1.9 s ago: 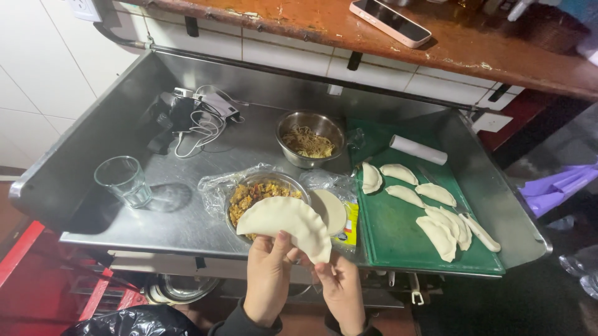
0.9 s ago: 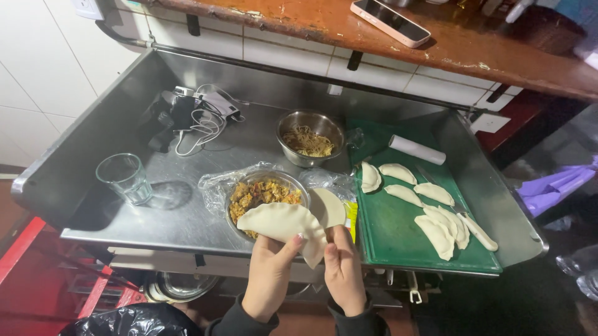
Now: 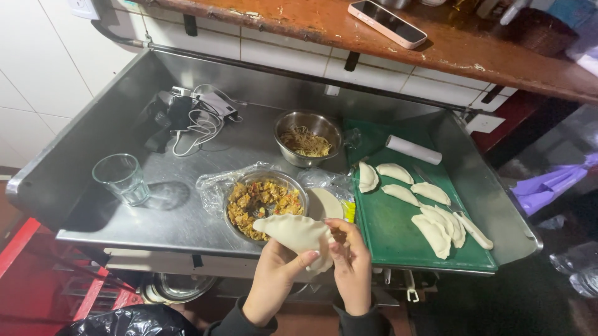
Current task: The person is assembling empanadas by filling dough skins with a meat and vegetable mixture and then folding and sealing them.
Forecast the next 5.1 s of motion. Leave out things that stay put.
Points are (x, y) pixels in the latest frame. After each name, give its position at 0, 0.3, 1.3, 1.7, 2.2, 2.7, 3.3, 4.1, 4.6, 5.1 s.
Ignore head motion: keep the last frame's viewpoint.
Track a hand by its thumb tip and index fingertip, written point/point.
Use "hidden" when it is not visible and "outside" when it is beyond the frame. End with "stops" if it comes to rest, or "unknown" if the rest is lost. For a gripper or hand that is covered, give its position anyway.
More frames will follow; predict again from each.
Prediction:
folded empanada: (297, 234) (301, 238) (308, 250) (310, 253) (311, 256) (308, 261) (275, 224) (265, 218) (286, 229) (283, 228)
left hand: (313, 253)/(304, 223) (316, 258)/(304, 226) (324, 272)/(314, 243) (320, 276)/(314, 243) (318, 280)/(310, 248) (315, 285)/(305, 257) (284, 232)/(283, 214) (274, 231)/(264, 206) (297, 262)/(293, 221) (291, 252)/(282, 220)
right hand: (332, 239)/(331, 227) (330, 239)/(326, 233) (316, 240)/(313, 236) (315, 242)/(310, 235) (311, 242)/(303, 237) (311, 225)/(296, 216) (325, 245)/(315, 231) (310, 254)/(310, 243) (310, 262)/(315, 255) (311, 268)/(322, 264)

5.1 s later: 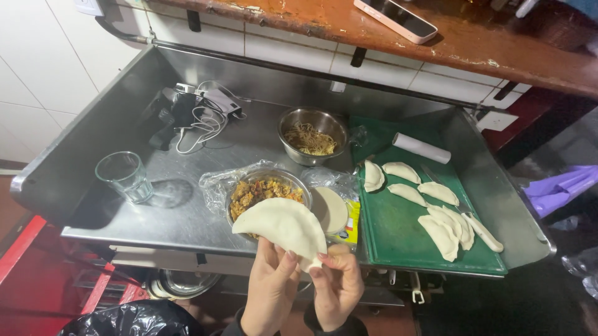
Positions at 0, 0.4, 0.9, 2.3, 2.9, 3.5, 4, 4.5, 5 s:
folded empanada: (285, 226) (279, 230) (281, 227) (278, 227) (287, 240) (304, 255) stops
left hand: (293, 251)/(285, 218) (294, 257)/(280, 215) (297, 258)/(282, 214) (289, 257)/(278, 217) (298, 267)/(292, 229) (303, 266)/(312, 240) (306, 272)/(310, 238) (311, 289)/(313, 242) (311, 285)/(309, 240)
right hand: (314, 267)/(324, 263) (319, 263)/(311, 242) (323, 256)/(323, 271) (316, 259)/(308, 270) (323, 250)/(322, 248) (331, 265)/(332, 264) (326, 281)/(334, 270) (335, 278)/(350, 266) (335, 269)/(337, 282)

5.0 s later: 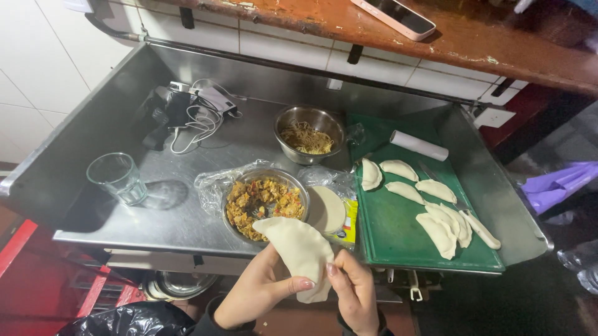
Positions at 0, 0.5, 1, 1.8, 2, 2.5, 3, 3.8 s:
folded empanada: (300, 251) (307, 274) (308, 272) (307, 270) (306, 268) (312, 281) (312, 291) (315, 295)
left hand: (309, 284)/(307, 238) (303, 274)/(314, 243) (309, 291)/(310, 242) (315, 302)/(310, 252) (313, 300)/(308, 254) (314, 291)/(314, 248) (314, 310)/(323, 268) (322, 329)/(313, 274)
right hand: (332, 267)/(335, 279) (329, 258)/(325, 258) (332, 278)/(331, 269) (329, 274)/(336, 283) (325, 264)/(329, 274) (336, 255)/(336, 250) (334, 268)/(334, 269) (329, 283)/(343, 273)

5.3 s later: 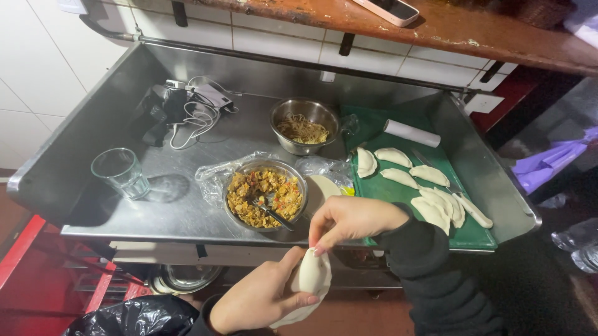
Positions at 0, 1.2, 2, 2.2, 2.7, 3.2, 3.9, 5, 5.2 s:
folded empanada: (312, 280) (308, 238) (310, 246) (311, 247) (325, 244) (334, 238) (397, 190) stops
left hand: (317, 300)/(311, 259) (270, 225)/(270, 215) (272, 233)/(275, 226) (277, 234)/(280, 214) (301, 229)/(303, 204) (334, 242)/(332, 229) (296, 225)/(296, 208) (307, 233)/(307, 218) (308, 236)/(308, 221)
right hand: (319, 252)/(315, 249) (314, 264)/(315, 233) (319, 273)/(321, 238) (318, 273)/(320, 240) (332, 267)/(329, 245) (343, 258)/(343, 241) (344, 196)/(346, 186) (322, 178)/(321, 175) (312, 182)/(311, 180)

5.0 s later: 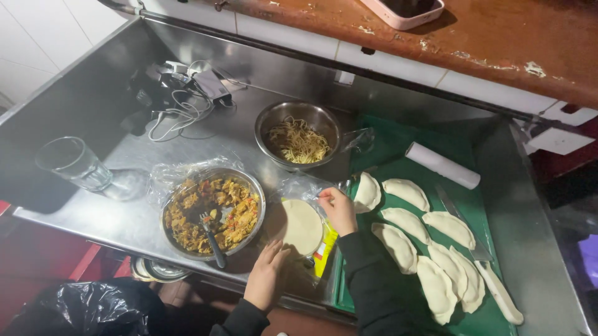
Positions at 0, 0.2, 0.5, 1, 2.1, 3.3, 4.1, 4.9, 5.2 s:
stack of round dough skins: (298, 227) (298, 227) (298, 227) (298, 227) (303, 236) (309, 249) hidden (332, 256) (332, 256)
single round dough skin: hidden hidden hidden hidden (298, 233) (259, 235) (313, 236) (375, 248) (299, 280)
clear plastic separator film: (310, 194) (302, 192) (328, 176) (358, 173) stops
left hand: (284, 266)/(287, 248) (285, 270)/(289, 251) (282, 265)/(285, 249) (293, 268)/(299, 256) (294, 249)/(295, 246) (236, 225)/(237, 226) (324, 271)/(324, 263) (278, 202)/(264, 180) (296, 237)/(322, 242)
right hand: (321, 199)/(321, 196) (311, 201)/(310, 199) (338, 178)/(338, 177) (332, 228)/(327, 222) (306, 256)/(300, 246) (330, 239)/(337, 226) (350, 238)/(319, 225) (402, 252)/(387, 237) (323, 257)/(314, 234)

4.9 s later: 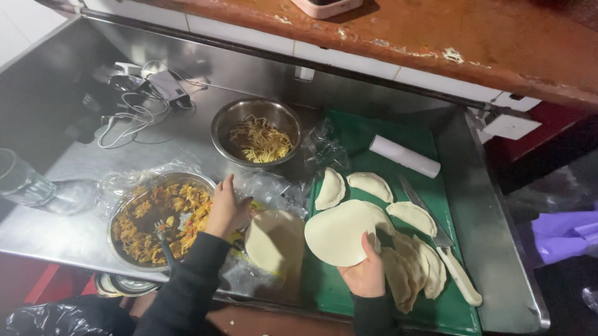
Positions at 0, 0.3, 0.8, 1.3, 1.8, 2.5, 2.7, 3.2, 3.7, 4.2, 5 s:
single round dough skin: (342, 232) (267, 269) (190, 258) (180, 260) (164, 268) (169, 270) (177, 271) (168, 233) (216, 231) (193, 263) (196, 259)
dark-handled fork: (165, 246) (165, 246) (248, 236) (202, 245) (204, 258) (212, 248) (211, 250) (213, 238) (200, 255) (195, 238) (225, 231)
scoop of meat and vegetable filling: hidden hidden hidden hidden hidden hidden hidden (220, 219) (213, 231) (192, 262) (194, 259)
left hand: (246, 196)/(230, 175) (264, 228)/(290, 231) (151, 241)/(187, 230) (149, 253)/(172, 239) (135, 257)/(166, 236) (140, 254)/(173, 239) (146, 254)/(180, 240) (143, 227)/(161, 213) (191, 214)/(209, 203) (169, 251)/(185, 240) (174, 249)/(190, 238)
right hand: (366, 234)/(353, 221) (285, 244)/(277, 223) (268, 250)/(279, 241) (250, 250)/(255, 244) (249, 263)/(254, 258) (244, 252)/(250, 251) (238, 251)/(242, 252) (248, 247)/(246, 249) (236, 262)/(238, 255) (239, 240)/(234, 239) (254, 231)/(258, 227)

